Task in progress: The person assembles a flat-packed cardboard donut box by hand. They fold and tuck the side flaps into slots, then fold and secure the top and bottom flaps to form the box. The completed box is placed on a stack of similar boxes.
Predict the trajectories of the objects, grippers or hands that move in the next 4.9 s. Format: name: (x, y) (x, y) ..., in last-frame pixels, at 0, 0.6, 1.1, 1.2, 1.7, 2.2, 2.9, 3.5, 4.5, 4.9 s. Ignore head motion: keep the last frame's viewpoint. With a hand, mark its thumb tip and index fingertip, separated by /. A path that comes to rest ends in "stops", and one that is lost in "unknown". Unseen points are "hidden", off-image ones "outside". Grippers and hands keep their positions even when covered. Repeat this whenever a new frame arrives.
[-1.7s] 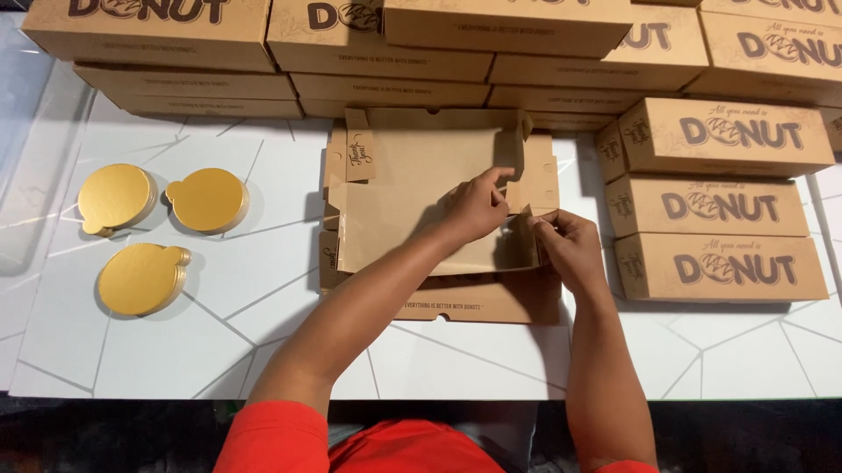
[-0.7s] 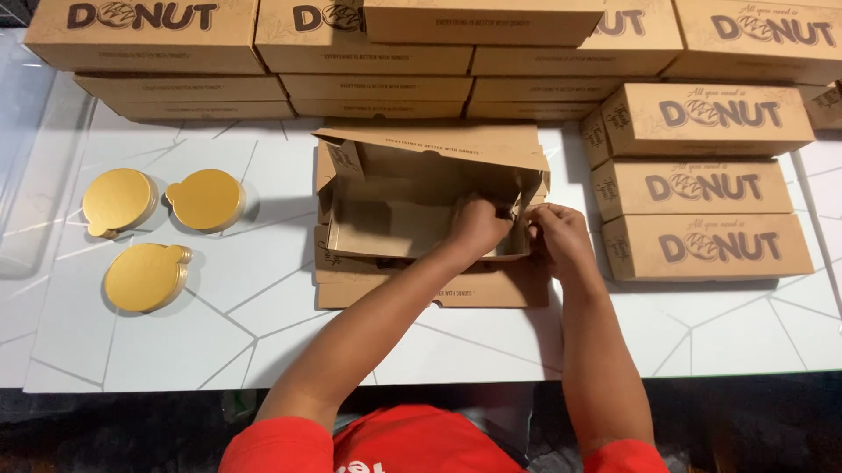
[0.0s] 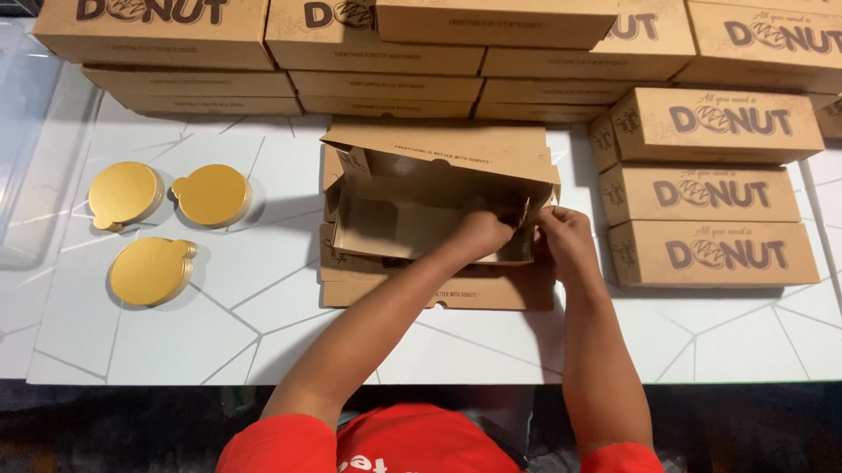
brown cardboard donut box: (434, 200) (435, 206) (438, 210) (443, 210) (445, 209) (439, 208) (449, 220) (456, 226) (456, 219) (457, 226)
left hand: (518, 225)/(511, 233) (521, 222)/(503, 214) (488, 233)/(486, 242) (449, 238)/(449, 236) (374, 206)/(337, 174) (342, 211)/(337, 186) (348, 214)/(345, 194) (351, 219)/(348, 197) (334, 170)/(335, 191) (344, 193)/(345, 204)
right hand: (536, 218)/(530, 224) (520, 213)/(527, 221) (527, 220)/(537, 216) (528, 223)/(537, 220) (530, 223)/(534, 224) (575, 216)/(579, 210) (384, 208)/(384, 198) (372, 224)/(390, 211) (377, 261)/(350, 235) (379, 255)/(367, 222)

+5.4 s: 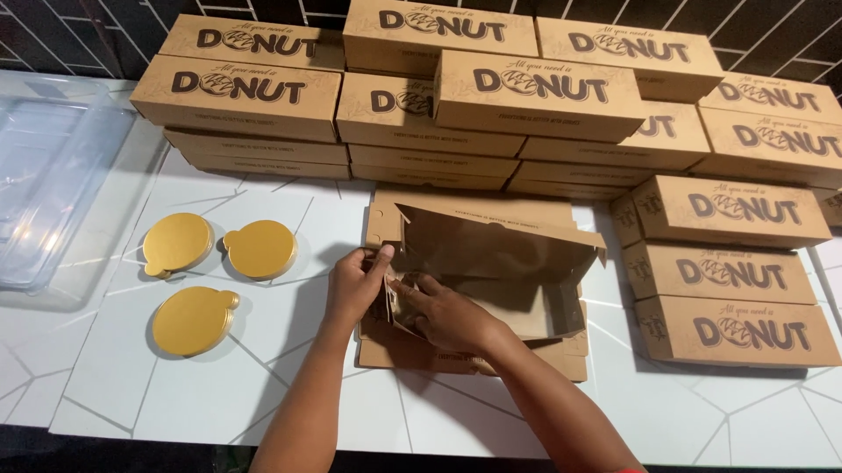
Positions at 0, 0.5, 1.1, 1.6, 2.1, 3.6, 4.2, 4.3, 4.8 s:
left hand: (389, 246)/(386, 263) (387, 267)/(381, 258) (393, 273)/(394, 254) (389, 271)/(395, 252) (390, 267)/(391, 260) (379, 261)/(373, 277) (389, 262)/(373, 273) (393, 262)/(374, 278) (386, 277)/(380, 282)
right hand: (417, 321)/(393, 284) (420, 320)/(393, 283) (425, 323)/(397, 290) (424, 323)/(391, 287) (416, 321)/(403, 295) (430, 313)/(413, 280) (433, 318)/(414, 285) (430, 315)/(412, 279) (435, 295)/(413, 265)

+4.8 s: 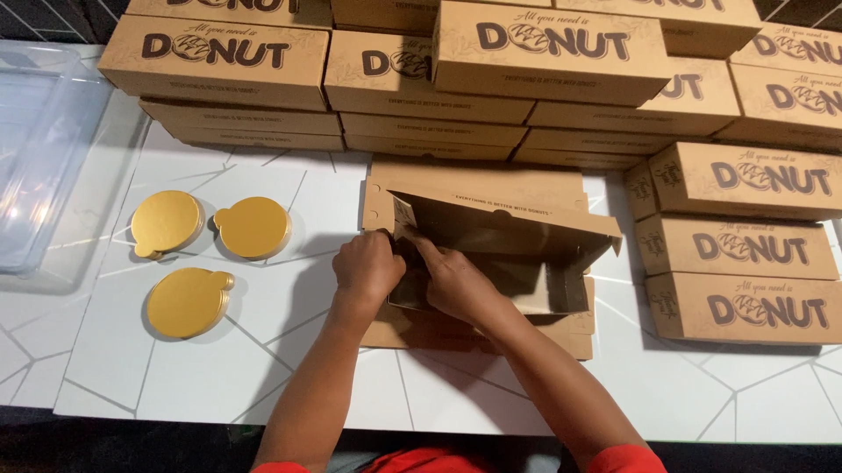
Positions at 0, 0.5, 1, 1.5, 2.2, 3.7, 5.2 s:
brown cardboard donut box: (496, 255) (496, 236) (501, 267) (502, 259) (502, 272) (503, 262) (503, 254)
left hand: (386, 254)/(381, 259) (384, 254)/(384, 262) (389, 251)/(383, 262) (393, 254)/(383, 282) (385, 266)/(394, 224) (380, 276)/(376, 225) (402, 257)/(395, 234)
right hand: (437, 273)/(415, 242) (426, 251)/(412, 234) (426, 257)/(419, 264) (423, 253)/(435, 257) (410, 262)/(417, 270) (406, 258)/(423, 270) (402, 251)/(427, 266)

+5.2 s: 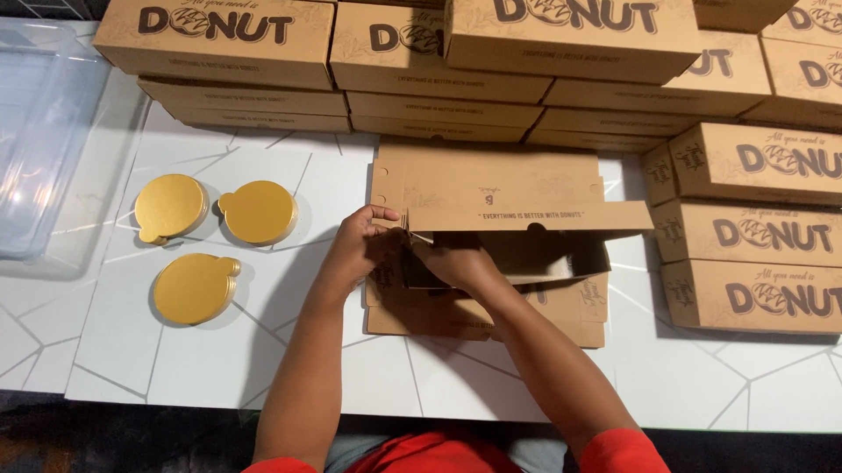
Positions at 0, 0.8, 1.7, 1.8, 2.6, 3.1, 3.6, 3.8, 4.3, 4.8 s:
left hand: (410, 243)/(402, 220) (403, 229)/(395, 215) (404, 243)/(398, 217) (405, 239)/(398, 217) (402, 244)/(400, 216) (400, 252)/(404, 214) (401, 250)/(409, 216) (399, 247)/(404, 214) (405, 252)/(399, 221) (396, 252)/(399, 261)
right hand: (410, 237)/(435, 253) (407, 237)/(436, 256) (406, 230)/(430, 252) (405, 234)/(432, 256) (412, 240)/(434, 249) (416, 244)/(428, 245) (418, 247)/(422, 254) (420, 253)/(442, 268) (436, 263)/(448, 264) (440, 268)/(456, 258)

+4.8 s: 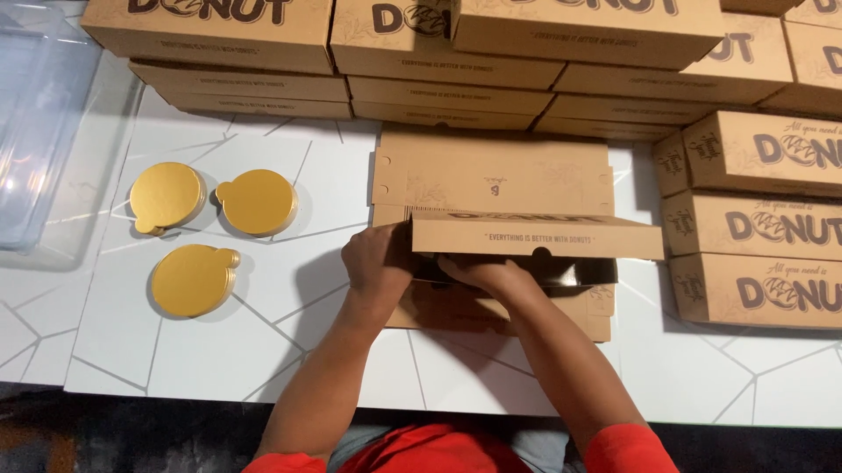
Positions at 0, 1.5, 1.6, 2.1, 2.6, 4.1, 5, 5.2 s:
brown cardboard donut box: (524, 246) (493, 228) (492, 224) (506, 232) (512, 232) (531, 219) (545, 192) (558, 201)
left hand: (400, 244)/(403, 254) (379, 234)/(383, 245) (377, 233)/(379, 245) (385, 239)/(391, 243) (412, 253)/(416, 243) (419, 254)/(420, 174) (455, 251)/(445, 191) (466, 249)/(456, 196)
right hand: (445, 260)/(461, 250) (602, 205)/(615, 206) (598, 206)/(612, 200) (597, 226)/(597, 212) (589, 233)/(607, 215) (608, 227)/(615, 213) (516, 251)/(530, 218) (464, 272)/(482, 228)

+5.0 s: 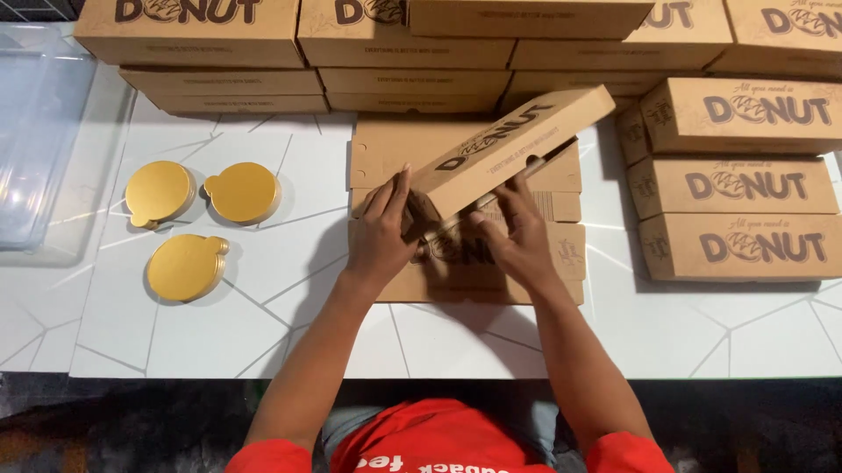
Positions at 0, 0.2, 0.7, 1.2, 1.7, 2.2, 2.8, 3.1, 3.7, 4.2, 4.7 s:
brown cardboard donut box: (500, 160) (513, 168) (518, 165) (517, 157) (521, 153) (521, 154) (520, 150) (526, 150) (525, 159) stops
left hand: (423, 224)/(406, 165) (434, 222)/(417, 170) (431, 217)/(429, 184) (439, 221)/(427, 184) (438, 219)/(439, 200) (434, 227)/(436, 210) (430, 222)/(432, 212) (437, 220)/(434, 210) (433, 220)/(429, 215) (438, 222)/(435, 217) (447, 228)/(445, 220)
right hand: (479, 219)/(490, 188) (430, 241)/(446, 201) (445, 225)/(449, 220) (442, 222)/(442, 227) (449, 221)/(445, 217) (447, 223)/(443, 225) (454, 219)/(453, 227) (455, 219)/(450, 225) (455, 233)/(445, 234) (455, 230)/(448, 226) (462, 229)/(450, 234)

